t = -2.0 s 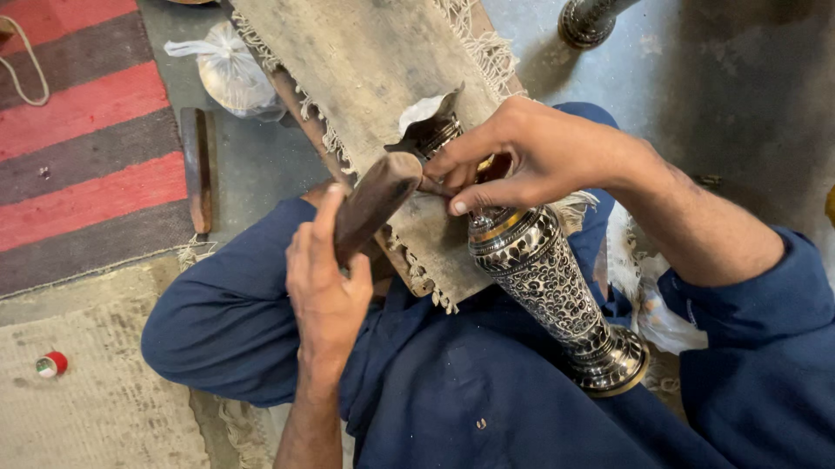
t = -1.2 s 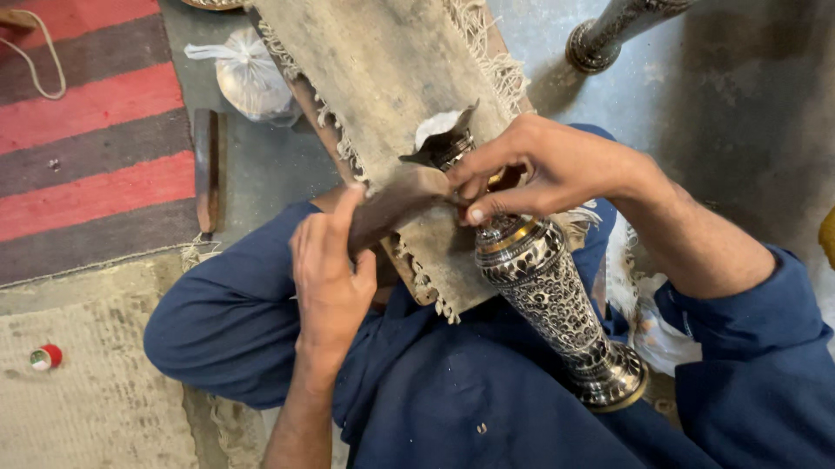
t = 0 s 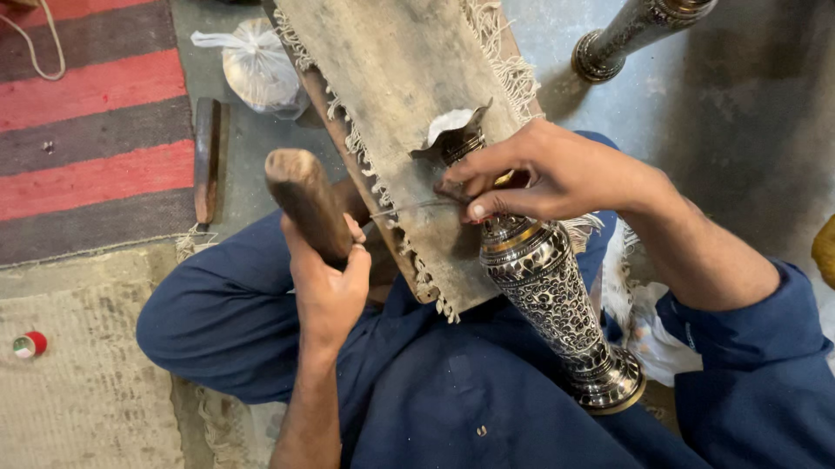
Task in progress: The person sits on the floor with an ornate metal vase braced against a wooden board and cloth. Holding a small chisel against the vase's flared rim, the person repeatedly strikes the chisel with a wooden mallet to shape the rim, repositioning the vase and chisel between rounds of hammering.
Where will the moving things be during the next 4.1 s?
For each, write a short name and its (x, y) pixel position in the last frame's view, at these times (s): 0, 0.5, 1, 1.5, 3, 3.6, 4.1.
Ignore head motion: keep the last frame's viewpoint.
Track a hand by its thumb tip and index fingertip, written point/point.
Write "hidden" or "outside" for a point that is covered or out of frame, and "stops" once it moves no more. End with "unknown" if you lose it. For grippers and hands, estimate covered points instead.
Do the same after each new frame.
wooden mallet stick: (317, 214) (372, 220) (317, 234) (366, 199) (400, 187) (389, 186) (386, 194)
small metal chisel: (455, 195) (474, 186) (487, 187) (484, 183) (497, 189) (494, 184) (482, 192)
left hand: (359, 241)/(327, 202) (354, 263)/(345, 203) (381, 267)/(343, 217) (381, 235)/(358, 171) (362, 214)/(381, 143) (361, 220)/(378, 145) (362, 236)/(359, 164)
right hand: (479, 216)/(449, 182) (494, 204)/(462, 173) (507, 206)/(473, 172) (504, 207)/(476, 170) (513, 206)/(486, 190) (511, 199)/(480, 185) (506, 210)/(469, 178)

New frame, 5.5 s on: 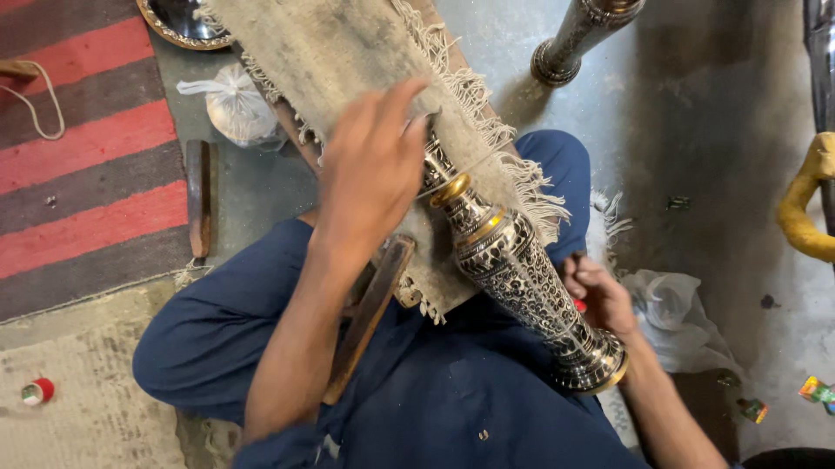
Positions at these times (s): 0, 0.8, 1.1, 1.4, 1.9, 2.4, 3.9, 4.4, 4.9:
wooden mallet stick: (369, 317) (369, 317) (369, 317) (370, 305) (327, 261) (346, 254) (353, 249) (325, 254) (330, 253)
small metal chisel: hidden (612, 210) (471, 191) (403, 218) stops
left hand: (415, 130)/(418, 94) (423, 109)/(431, 96) (333, 231)/(324, 228) (372, 353)/(360, 312) (373, 297)/(351, 274) (371, 292)/(336, 251) (351, 281)/(323, 235) (353, 278)/(313, 234) (346, 280)/(310, 232)
right hand: (578, 259)/(564, 261) (607, 217)/(610, 202) (478, 214)/(459, 169) (417, 236)/(395, 205) (416, 239)/(388, 211) (421, 238)/(392, 212) (422, 238)/(394, 213) stops

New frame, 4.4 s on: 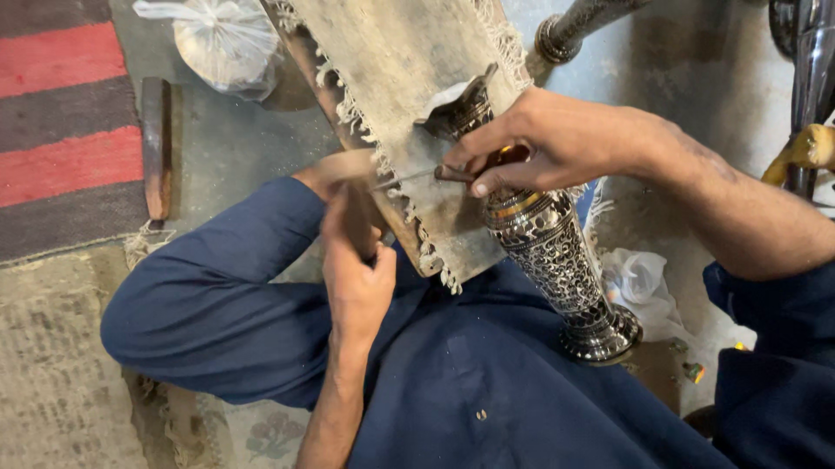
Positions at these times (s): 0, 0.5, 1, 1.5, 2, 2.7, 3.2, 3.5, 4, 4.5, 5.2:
wooden mallet stick: (356, 212) (367, 210) (346, 216) (353, 215) (360, 204) (380, 192) (389, 188) (389, 180) (387, 174) (381, 190) (339, 231)
small metal chisel: (457, 176) (458, 175) (448, 176) (482, 147) (480, 156) (480, 159) (488, 157) (487, 158) (486, 158) (471, 164) (503, 148)
left hand: (377, 243)/(340, 190) (371, 244)/(342, 186) (384, 252)/(335, 207) (375, 259)/(337, 206) (382, 244)/(346, 194) (372, 225)/(348, 162) (366, 228)/(366, 163) (366, 219)/(358, 154) (366, 221)/(359, 147) (359, 225)/(350, 162) (419, 247)/(376, 196)
right hand: (480, 195)/(446, 164) (480, 192)/(448, 164) (469, 196)/(436, 166) (496, 179)/(466, 144) (504, 178)/(472, 143) (506, 177)/(475, 145) (511, 177)/(474, 146) (514, 175)/(474, 147) (512, 176)/(473, 147) (498, 181)/(461, 153) (527, 163)/(491, 135)

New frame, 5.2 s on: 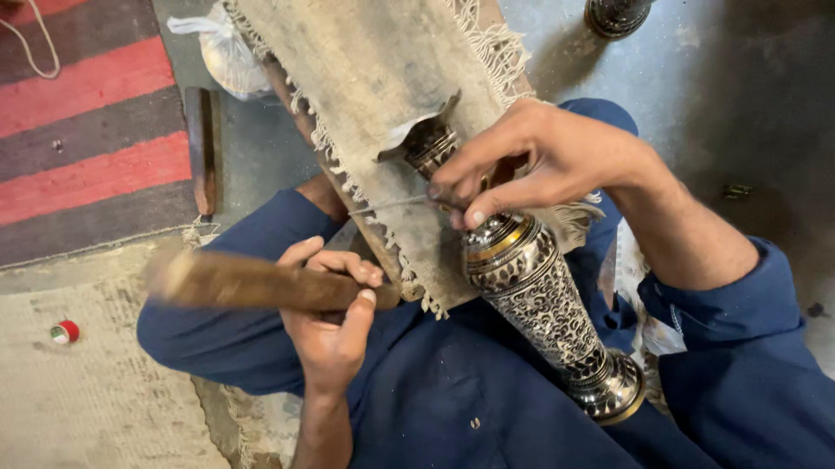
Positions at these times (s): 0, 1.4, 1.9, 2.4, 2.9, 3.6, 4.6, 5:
wooden mallet stick: (274, 285) (315, 209) (345, 217) (347, 205) (362, 229) hidden (370, 294) (328, 236)
small metal chisel: (451, 201) (463, 198) (472, 200) (459, 191) (451, 205) (572, 152) (405, 222) (405, 221)
left hand: (369, 294)/(319, 246) (327, 245)/(280, 168) (307, 245)/(324, 170) (324, 241)/(309, 162) (334, 274)/(323, 211) (480, 80)/(488, 61) (360, 331)/(354, 287) (361, 278)/(337, 242)
right hand: (480, 217)/(438, 186) (490, 216)/(448, 183) (493, 212)/(449, 181) (482, 210)/(441, 183) (489, 216)/(450, 190) (572, 177)/(568, 131) (427, 245)/(399, 199) (423, 248)/(401, 204)

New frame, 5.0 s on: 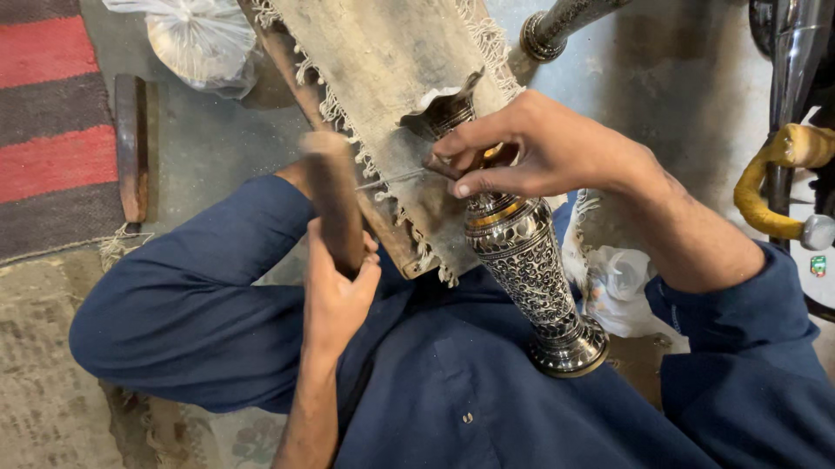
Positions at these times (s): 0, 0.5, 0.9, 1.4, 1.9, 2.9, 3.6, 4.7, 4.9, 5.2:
wooden mallet stick: (337, 208) (377, 190) (376, 189) (312, 199) (375, 189) (369, 197) (301, 236) (395, 180) (396, 175) (370, 168)
small metal chisel: (444, 169) (446, 171) (448, 172) (449, 170) (454, 171) (441, 178) (480, 160) stops
left hand: (371, 251)/(347, 213) (354, 236)/(333, 173) (350, 232)/(332, 168) (345, 223)/(309, 170) (349, 224)/(322, 165) (342, 240)/(322, 185) (390, 248)/(358, 205) (361, 210)/(349, 145) (359, 206)/(349, 140) (363, 195)/(319, 124)
right hand: (464, 193)/(438, 154) (463, 196)/(436, 159) (465, 195)/(438, 160) (468, 191)/(440, 158) (473, 192)/(441, 160) (459, 195)/(431, 166) (504, 172)/(468, 140) stops

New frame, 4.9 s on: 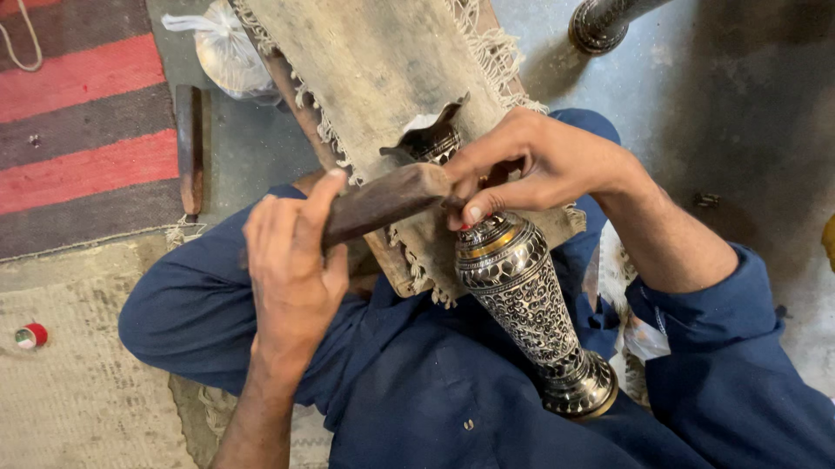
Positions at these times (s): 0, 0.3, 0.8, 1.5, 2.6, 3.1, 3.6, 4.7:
wooden mallet stick: (359, 212) (329, 206) (344, 213) (340, 221) (354, 313) (354, 313) (325, 262) (315, 234)
small metal chisel: (455, 203) (450, 200) (458, 202) (441, 204) (587, 169) (431, 198) (396, 208) (398, 210)
left hand: (334, 234)/(308, 181) (335, 226)/(277, 165) (328, 232)/(307, 173) (323, 238)/(301, 196) (473, 99)/(489, 97) (372, 154)/(358, 114) (361, 309)/(345, 266) (345, 259)/(305, 215)
right hand: (473, 221)/(435, 188) (477, 216)/(437, 184) (480, 214)/(436, 186) (462, 223)/(424, 190) (582, 185)/(582, 146) (446, 220)/(427, 180) (412, 235)/(389, 197) (416, 235)/(393, 197)

